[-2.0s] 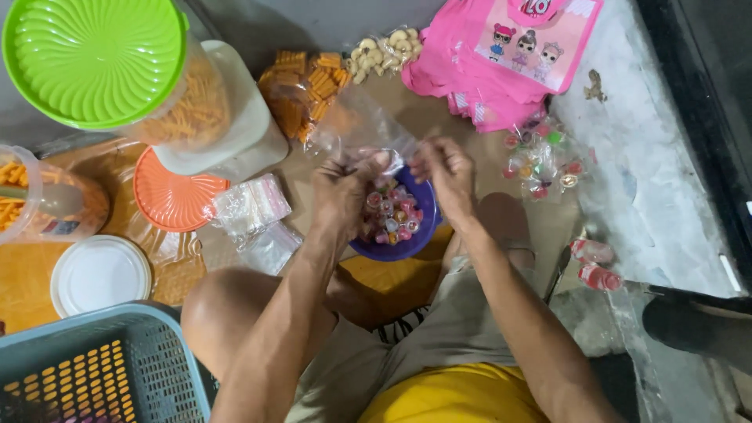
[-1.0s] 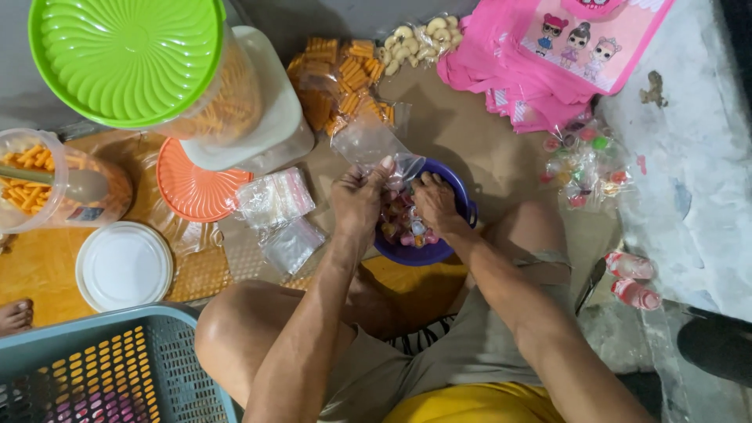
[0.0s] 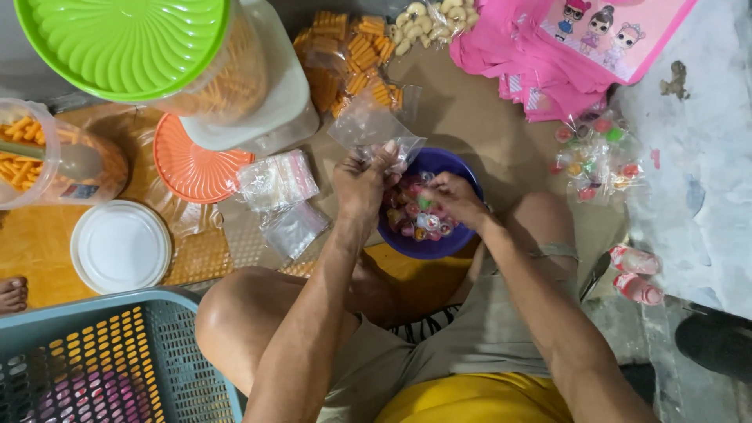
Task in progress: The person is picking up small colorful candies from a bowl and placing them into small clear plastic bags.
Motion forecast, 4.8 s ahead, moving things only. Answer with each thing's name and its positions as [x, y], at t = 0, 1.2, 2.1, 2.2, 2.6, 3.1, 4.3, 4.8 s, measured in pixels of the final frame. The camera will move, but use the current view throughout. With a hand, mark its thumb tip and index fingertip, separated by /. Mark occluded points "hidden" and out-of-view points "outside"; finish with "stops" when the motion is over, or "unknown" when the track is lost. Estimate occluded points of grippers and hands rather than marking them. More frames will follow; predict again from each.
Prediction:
clear plastic zip bag: [375, 135] [390, 150] [390, 157] [385, 149] [377, 149] stops
green jelly candy: [424, 202] [426, 152] [394, 155] [391, 146] [384, 148] [379, 144] stops
orange jelly candy: hidden hidden hidden hidden hidden [455, 144] [440, 148] [432, 151]
left hand: [393, 142]/[390, 152] [428, 161]/[413, 152] [416, 142]/[403, 151] [415, 143]/[402, 148] [404, 138]/[381, 129] [391, 135]/[372, 132] [392, 131]/[375, 124] [397, 135]/[382, 129]
right hand: [423, 191]/[428, 185] [426, 165]/[438, 155] [428, 168]/[416, 154] [428, 159]/[422, 142] [405, 209]/[401, 190] [448, 155]/[453, 141] [438, 155]/[441, 135] [434, 158]/[435, 138]

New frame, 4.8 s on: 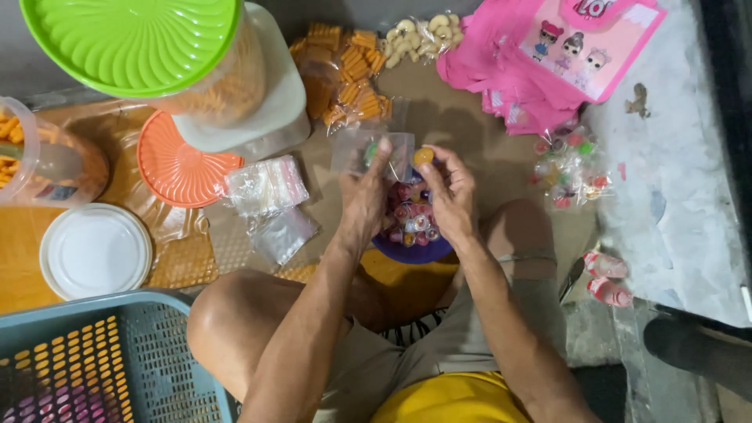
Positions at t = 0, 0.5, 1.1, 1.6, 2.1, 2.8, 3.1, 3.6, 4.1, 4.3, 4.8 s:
clear plastic zip bag: [372, 153] [384, 151] [385, 146] [386, 144] [373, 144] [371, 144] [368, 143] [385, 147] [387, 145] [383, 147] [436, 170]
green jelly candy: [371, 152] [392, 151] [393, 149] [388, 137] [370, 138] [364, 134] [366, 137] [380, 142] [384, 140] [377, 142] [427, 180]
orange jelly candy: [423, 156] [422, 159] [411, 158] [398, 155] [374, 160] [377, 156] [378, 158] [380, 158] [382, 158] [377, 160] [451, 186]
red jelly candy: hidden hidden hidden hidden hidden hidden [429, 163] [409, 157] [424, 160] [430, 162] [445, 166]
left hand: [392, 139]/[375, 135] [415, 147]/[395, 139] [423, 155]/[407, 147] [382, 133]/[399, 153] [358, 133]/[370, 133] [370, 124]/[371, 132] [375, 126]/[374, 133] [392, 131]/[388, 132] [404, 143]/[394, 143] [405, 148]/[390, 146] [420, 153]/[420, 133]
right hand: [424, 163]/[426, 144] [421, 166]/[422, 145] [417, 168]/[419, 163] [414, 169]/[408, 157] [417, 169]/[420, 159] [399, 201]/[400, 190] [421, 169]/[435, 161] [411, 163]/[419, 157] [413, 165]/[414, 152] [411, 166]/[410, 157] [459, 150]/[471, 146]

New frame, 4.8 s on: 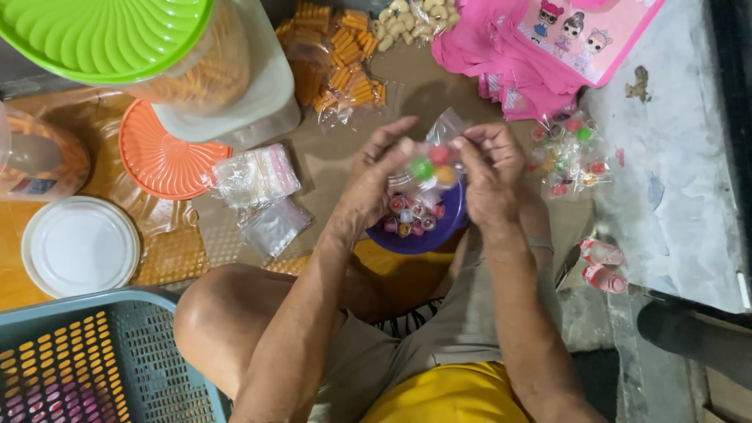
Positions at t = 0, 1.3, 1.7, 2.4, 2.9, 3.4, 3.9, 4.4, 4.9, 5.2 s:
clear plastic zip bag: [430, 159] [423, 180] [422, 186] [422, 188] [422, 185] [428, 189] [439, 180] [556, 143] stops
green jelly candy: [421, 169] [412, 189] [415, 193] [413, 198] hidden hidden hidden [550, 138] stops
orange jelly candy: [445, 175] [439, 185] [441, 188] [442, 193] [443, 191] hidden hidden hidden hidden hidden
red jelly candy: [439, 154] [427, 174] [430, 179] [429, 184] [428, 186] hidden hidden hidden hidden hidden
left hand: [413, 141]/[412, 119] [430, 153]/[431, 160] [435, 157]/[435, 164] [433, 163]/[430, 162] [435, 169]/[418, 146] [437, 173]/[429, 159] [450, 166]/[443, 154] [345, 171]/[316, 167] [284, 234]/[264, 235] [291, 239]/[289, 232]
right hand: [454, 137]/[466, 132] [455, 155]/[478, 146] [448, 158]/[475, 147] [444, 161]/[471, 147] [450, 168]/[480, 158] [468, 182]/[497, 177] [500, 169]/[509, 163] [580, 201]/[588, 207] [560, 227]/[558, 227] [564, 226]/[564, 223]

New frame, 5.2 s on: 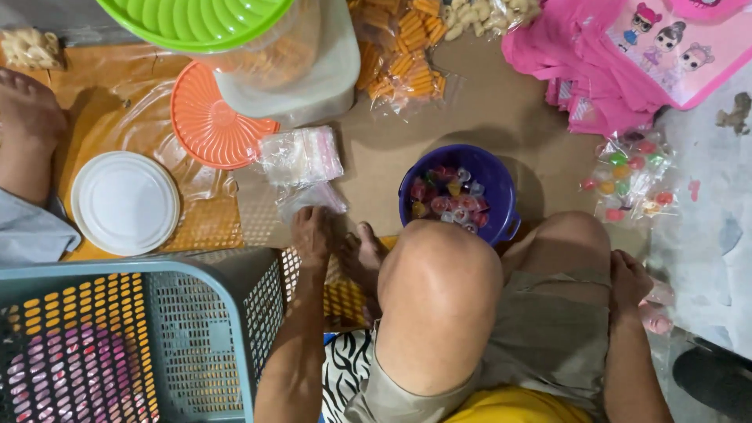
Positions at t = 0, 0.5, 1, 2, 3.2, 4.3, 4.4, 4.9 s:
clear plastic zip bag: hidden hidden [311, 204] [308, 218] [548, 182] [430, 134] stops
white jelly candy: hidden hidden hidden hidden hidden [462, 214] [466, 212] [470, 185]
left hand: [325, 221]/[324, 213] [318, 206]/[319, 214] [321, 188]/[321, 210] [307, 198]/[310, 203] [565, 199]/[548, 192] [458, 139]/[443, 147] [452, 139]/[439, 148] [454, 142]/[444, 154]
right hand: [615, 256]/[615, 252] [604, 268]/[605, 253] [608, 273]/[607, 260] [622, 226]/[631, 220] [595, 177]/[587, 169] [467, 207]/[463, 202] [473, 209]/[466, 201] [474, 194]/[482, 179]

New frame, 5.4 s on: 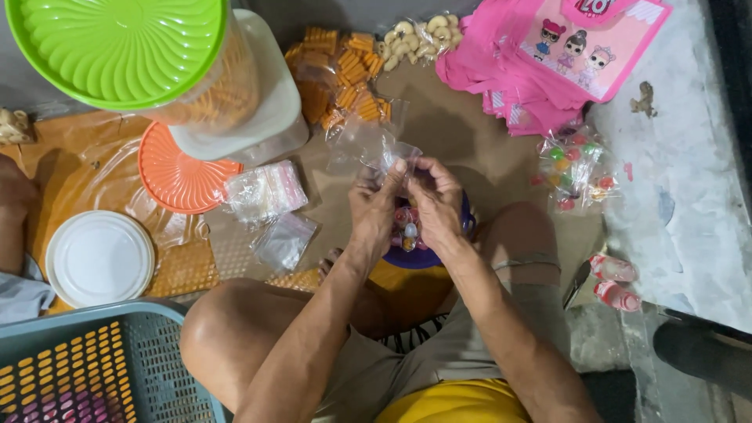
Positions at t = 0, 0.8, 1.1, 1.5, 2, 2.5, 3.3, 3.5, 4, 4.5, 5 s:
clear plastic zip bag: [372, 149] [366, 153] [370, 161] [365, 160] [367, 163] [370, 160] [357, 154] [359, 155] [367, 155] [365, 149] [361, 149]
white jelly candy: [390, 161] hidden hidden hidden hidden hidden hidden hidden hidden hidden [354, 166]
orange jelly candy: hidden [389, 224] [431, 168] [407, 169] [398, 173] [381, 160] [367, 153] [369, 152] [374, 155] [374, 149] [369, 146]
red jelly candy: hidden hidden hidden hidden hidden hidden [391, 207] [427, 166] [397, 176] [387, 172] [377, 167]
left hand: [402, 159]/[389, 165] [384, 144]/[367, 142] [379, 150]/[369, 147] [387, 154]/[378, 158] [390, 154]/[374, 155] [394, 155]/[378, 155] [381, 143]/[365, 149] [383, 140]/[367, 143] [394, 148]/[378, 152] [396, 149]/[380, 154] [396, 146]/[386, 157]
right hand: [396, 169]/[402, 161] [381, 230]/[387, 223] [418, 181]/[423, 164] [405, 180]/[408, 156] [403, 181]/[407, 163] [409, 170]/[398, 163] [386, 206]/[387, 198] [415, 176]/[422, 160] [403, 179]/[400, 167] [401, 176]/[397, 172] [399, 182]/[389, 174]

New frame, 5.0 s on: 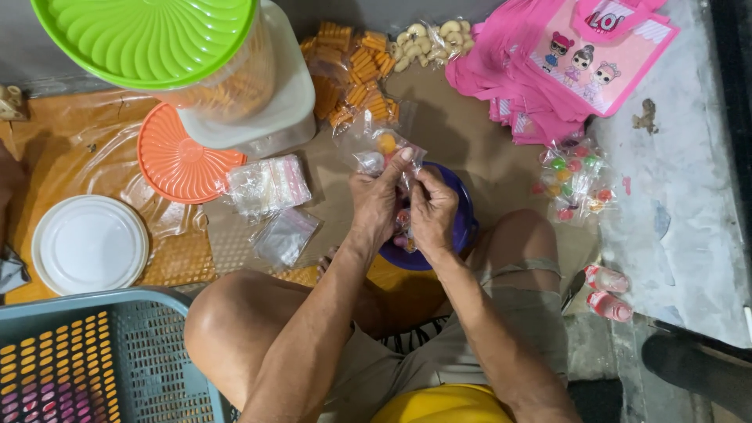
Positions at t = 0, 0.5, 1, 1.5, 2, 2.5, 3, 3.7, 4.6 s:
clear plastic zip bag: [378, 145] [376, 147] [433, 162] [438, 187] [438, 187] [439, 190] stops
white jelly candy: [370, 161] [363, 158] [416, 175] hidden hidden hidden hidden hidden hidden
orange jelly candy: [387, 142] [377, 140] [426, 151] [427, 167] [428, 183] [429, 198] hidden hidden [429, 192]
red jelly candy: [392, 164] [382, 158] [442, 167] [443, 190] [442, 186] [446, 190] [449, 198] [440, 198] [446, 195]
left hand: [417, 143]/[404, 154] [418, 141]/[401, 141] [412, 146]/[427, 143] [437, 155]/[445, 169] [432, 157]/[435, 164] [440, 157]/[440, 166] [456, 177]/[445, 166] [444, 176]/[425, 158] [434, 166]/[415, 153]
right hand: [412, 180]/[403, 171] [414, 178]/[403, 174] [466, 166]/[473, 164] [473, 179]/[476, 166] [475, 169]/[489, 158] [464, 171]/[481, 164] [460, 174]/[480, 166] [467, 185]/[488, 180] [475, 186]/[496, 187]

